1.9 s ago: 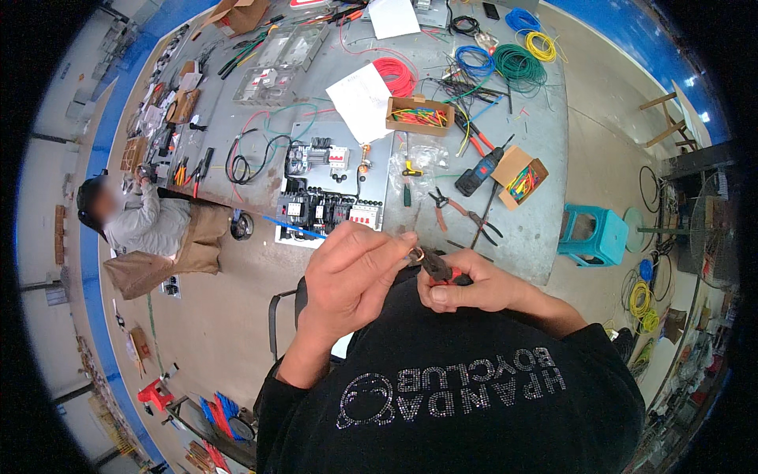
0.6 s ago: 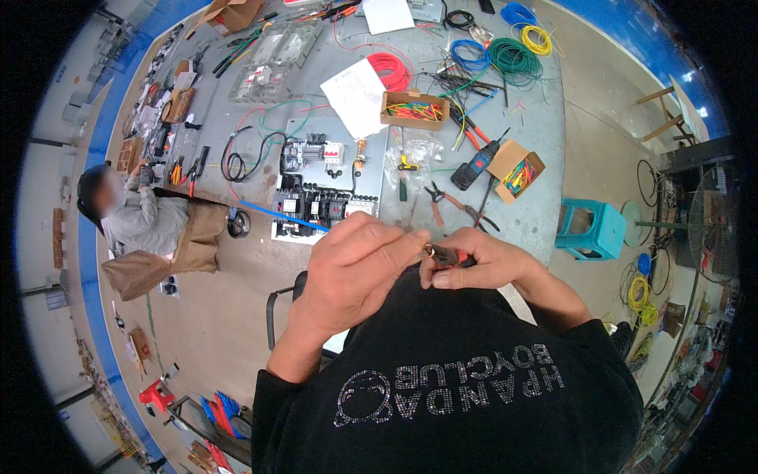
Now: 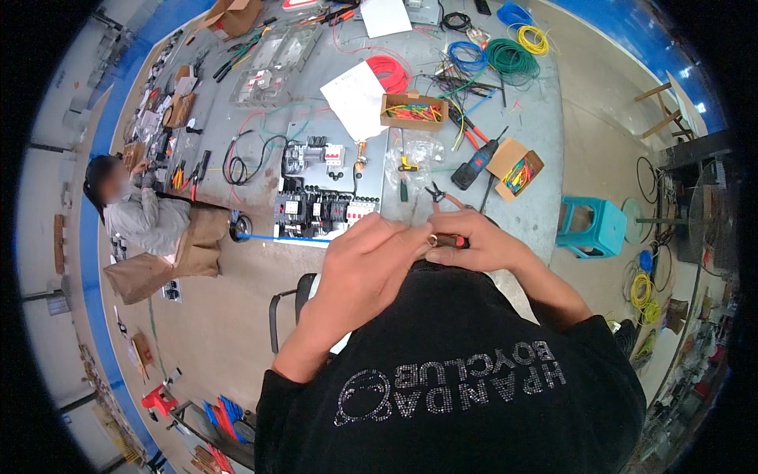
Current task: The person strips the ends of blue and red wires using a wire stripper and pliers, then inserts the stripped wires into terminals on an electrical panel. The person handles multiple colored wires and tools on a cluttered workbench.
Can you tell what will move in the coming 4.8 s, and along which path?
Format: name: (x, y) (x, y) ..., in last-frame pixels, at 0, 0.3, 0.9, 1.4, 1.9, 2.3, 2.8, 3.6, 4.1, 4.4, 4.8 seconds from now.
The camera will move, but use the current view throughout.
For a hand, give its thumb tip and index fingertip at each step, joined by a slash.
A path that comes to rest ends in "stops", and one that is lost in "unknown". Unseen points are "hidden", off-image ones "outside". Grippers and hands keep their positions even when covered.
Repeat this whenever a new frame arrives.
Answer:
short blue wire: (308, 242) (304, 274) (333, 305) (410, 259) (406, 264) (404, 237) (426, 196) stops
red and black needle-nose pliers: (451, 242) (472, 198) (448, 215) (460, 217) (462, 212) (462, 229) (489, 253) (464, 219) (474, 221) (472, 224) (458, 220)
left hand: (413, 247)/(422, 224) (407, 227)/(407, 212) (409, 251)/(408, 241) (406, 268)/(408, 259) (395, 278)/(397, 271) (399, 254)/(403, 257) (399, 252)/(394, 249) (292, 279)/(294, 281) (244, 216)/(245, 221) (245, 209)/(243, 213) (245, 202)/(244, 207)
right hand: (433, 258)/(434, 246) (449, 221)/(447, 223) (422, 241)/(424, 240) (439, 232)/(438, 239) (448, 218)/(445, 229) (452, 238)/(459, 246) (479, 262)/(485, 268) (454, 223)/(468, 230) (454, 220)/(476, 222) (455, 223)/(471, 230) (447, 222)/(458, 225)

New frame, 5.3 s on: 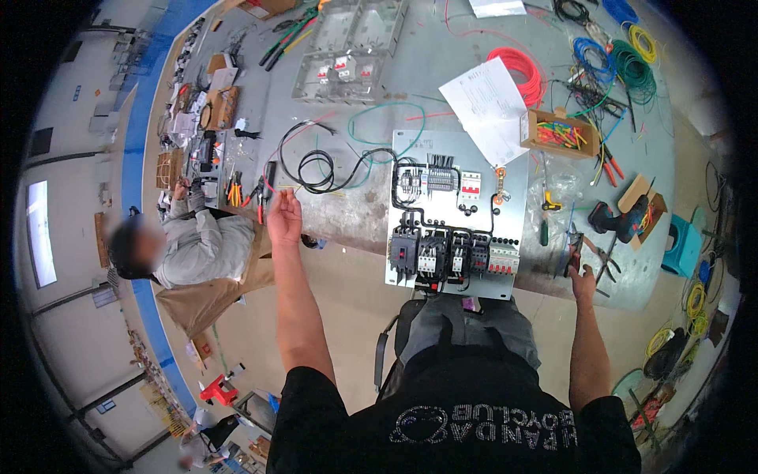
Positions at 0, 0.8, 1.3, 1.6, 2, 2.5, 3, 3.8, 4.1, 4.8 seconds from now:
long red wire: (282, 143) (483, 158) (575, 225) (652, 206) (593, 214) (585, 198) (551, 248) (559, 251) (573, 239) (548, 273)
left hand: (277, 195)/(280, 193) (459, 307)/(461, 306) (493, 309)/(493, 313) (495, 314)/(484, 319) (467, 302)/(487, 312) (470, 293)/(472, 302) (436, 334)/(438, 341) (446, 351)/(450, 362) (453, 365)/(455, 376) (452, 372)/(462, 379)
right hand: (570, 266)/(586, 264) (480, 297)/(469, 275) (497, 296)/(501, 268) (567, 237)/(563, 220) (525, 251)/(518, 223) (516, 244)/(518, 234) (631, 161)/(626, 161) (643, 149)/(640, 149) (649, 124)/(649, 129) (607, 143)/(595, 142)

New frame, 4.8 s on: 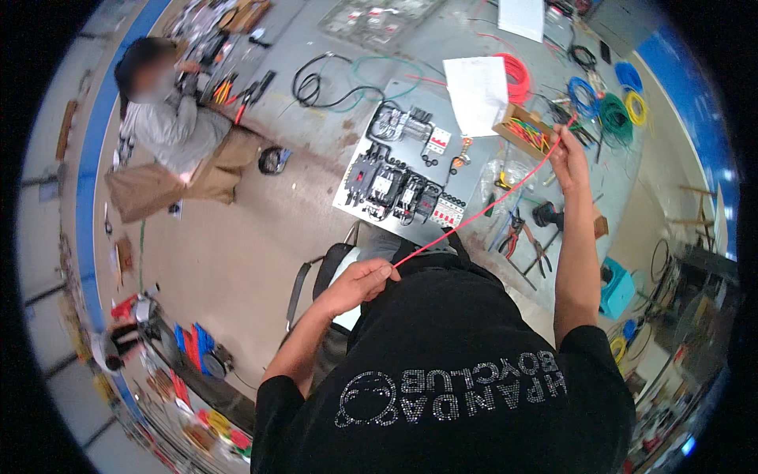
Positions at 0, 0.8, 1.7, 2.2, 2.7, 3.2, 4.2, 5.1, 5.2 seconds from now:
long red wire: (494, 204) (456, 166) (442, 139) (437, 139) (444, 150) (453, 155) (472, 163) (450, 170) (440, 167)
left hand: (389, 269)/(396, 283) (359, 246)/(366, 253) (355, 212)/(359, 215) (386, 213)/(388, 224) (390, 225)/(391, 233) (395, 235)/(394, 243) (389, 237)/(387, 246) (355, 173)/(354, 175) (352, 169)/(352, 170)
right hand: (566, 130)/(556, 128) (532, 92)/(523, 91) (440, 137)/(433, 145) (390, 204)/(390, 203) (410, 191)/(410, 190) (418, 199)/(416, 199) (436, 192)/(433, 189) (451, 167)/(449, 168) (450, 164)/(449, 165)

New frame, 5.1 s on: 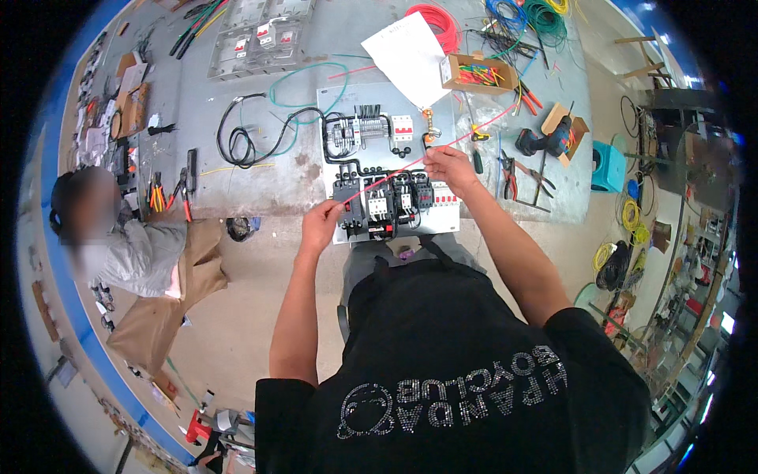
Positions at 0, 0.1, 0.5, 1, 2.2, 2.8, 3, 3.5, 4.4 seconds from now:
long red wire: (431, 155) (418, 156) (408, 151) (399, 149) (401, 149) (389, 157) (387, 158) (387, 156) (395, 153)
left hand: (340, 207)/(339, 209) (333, 203)/(333, 203) (325, 201)/(326, 199) (323, 199)/(321, 198) (325, 196)/(326, 195) (297, 195)/(299, 199) (283, 200)/(282, 201) (331, 188)/(328, 184) (333, 184)/(332, 185)
right hand: (431, 152)/(429, 152) (426, 148)/(425, 149) (412, 145)/(413, 146) (403, 141)/(403, 144) (409, 143)/(411, 145) stops

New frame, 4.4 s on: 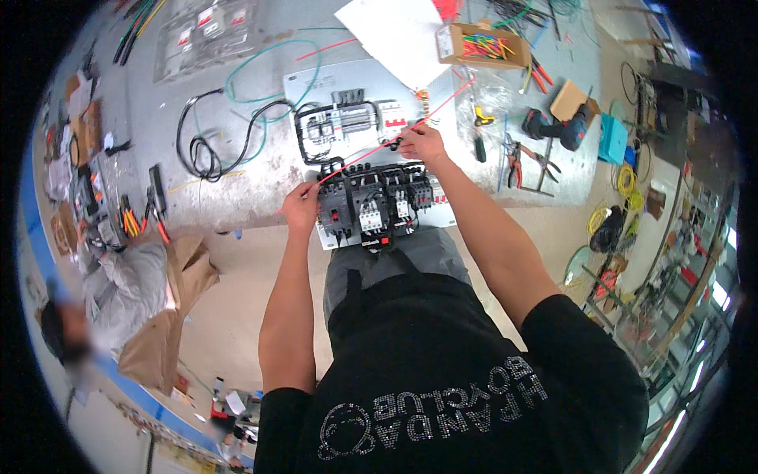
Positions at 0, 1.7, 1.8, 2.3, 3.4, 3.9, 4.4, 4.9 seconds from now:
right hand: (403, 130)/(405, 133) (425, 121)/(421, 117) stops

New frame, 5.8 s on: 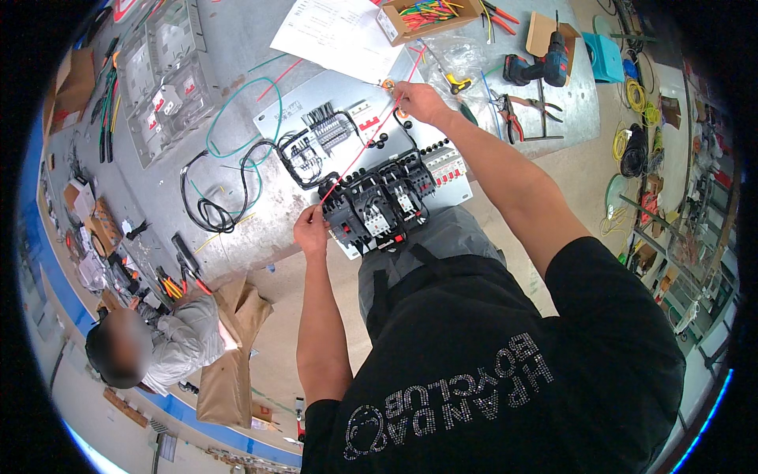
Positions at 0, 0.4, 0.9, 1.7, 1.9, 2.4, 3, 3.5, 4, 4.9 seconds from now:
long red wire: (371, 141) (371, 141) (372, 142) (372, 142) (372, 142) (372, 143) (372, 141) (367, 151) (383, 204) (395, 286)
left hand: (319, 207)/(320, 206) (319, 207)/(319, 206) (319, 207)/(319, 207) (319, 207)/(320, 206) (319, 207)/(320, 206) (319, 207)/(321, 206) (320, 206)/(321, 205) (304, 211)/(303, 210) (342, 217)/(330, 206) (447, 242)/(443, 238)
right hand: (401, 100)/(397, 96) (405, 99)/(401, 92) (406, 99)/(404, 95) (407, 101)/(403, 97) (408, 99)/(404, 97) (408, 100)/(405, 96) (408, 102)/(408, 98) (416, 121)/(419, 118) (430, 194)/(432, 190) (462, 242)/(461, 232)

